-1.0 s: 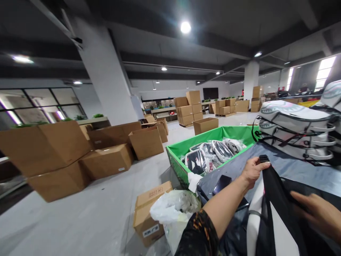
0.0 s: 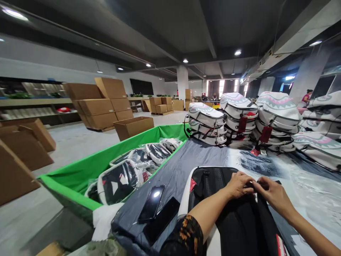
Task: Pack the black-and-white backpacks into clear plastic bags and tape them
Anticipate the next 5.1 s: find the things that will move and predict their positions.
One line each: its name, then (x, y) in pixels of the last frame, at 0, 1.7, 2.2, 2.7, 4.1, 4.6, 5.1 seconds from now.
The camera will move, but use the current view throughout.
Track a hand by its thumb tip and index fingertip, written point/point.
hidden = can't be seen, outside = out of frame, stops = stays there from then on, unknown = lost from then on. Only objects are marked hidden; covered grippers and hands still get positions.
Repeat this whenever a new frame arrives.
black-and-white backpack: (234, 220) (227, 223) (212, 192) (214, 202) (218, 209) (220, 206) (220, 222)
left hand: (253, 192)/(258, 186) (207, 188)/(206, 192) (199, 169)/(200, 166) (199, 167)/(201, 167) (191, 173)/(194, 173) (201, 173)/(200, 168) (212, 193)/(212, 189)
right hand: (250, 180)/(256, 185) (218, 178)/(219, 168) unknown

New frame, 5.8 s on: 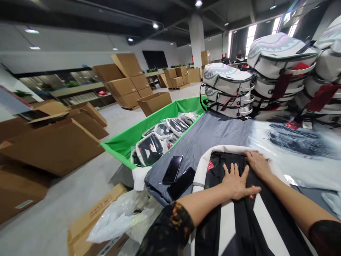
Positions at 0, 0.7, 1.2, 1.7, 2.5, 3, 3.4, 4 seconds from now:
black-and-white backpack: (242, 210) (242, 198) (242, 203) (241, 206) (244, 217) (239, 201) (239, 192) (240, 216)
clear plastic bag: hidden hidden hidden hidden (308, 153) (308, 153) (300, 151) (284, 190)
left hand: (261, 188)/(247, 165) (247, 164)/(240, 153) (253, 187)/(253, 188) unknown
right hand: (248, 159)/(245, 158) (255, 153)/(253, 148) (242, 211)/(233, 197) (244, 235)/(237, 230) (254, 193)/(245, 179) (283, 160)/(282, 163) (308, 141)/(302, 151) (247, 179)/(250, 182)

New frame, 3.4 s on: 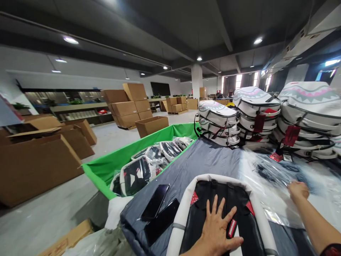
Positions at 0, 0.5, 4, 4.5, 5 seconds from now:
black-and-white backpack: (223, 229) outside outside outside (229, 229)
clear plastic bag: (277, 181) (256, 221) outside outside outside
left hand: (241, 242)/(236, 208) (228, 205)/(233, 209) (150, 254)/(155, 237) unknown
right hand: (283, 171)/(281, 181) (225, 211)/(231, 215) unknown

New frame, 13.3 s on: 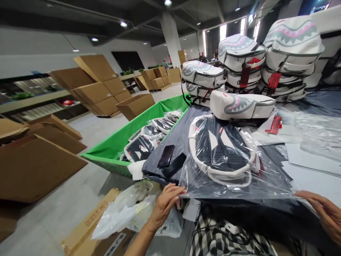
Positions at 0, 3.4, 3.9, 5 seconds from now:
clear plastic bag: (226, 160) (226, 156) (223, 154) (220, 155)
left hand: (178, 197)/(185, 189) (224, 170)/(222, 170) (225, 170)/(222, 171) (208, 165)/(205, 167)

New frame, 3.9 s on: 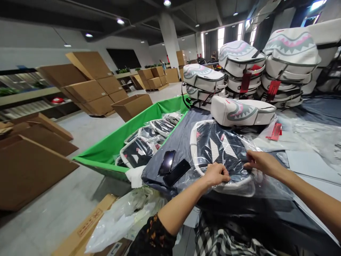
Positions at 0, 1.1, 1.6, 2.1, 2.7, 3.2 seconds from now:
piece of clear tape: hidden hidden outside (315, 193) (210, 164) (211, 170)
left hand: (229, 179)/(226, 179) (212, 174)/(209, 175) (217, 176)/(207, 178) (214, 175)/(208, 177) (212, 176)/(207, 176) (211, 178)/(207, 176)
right hand: (242, 168)/(247, 164) outside outside unknown

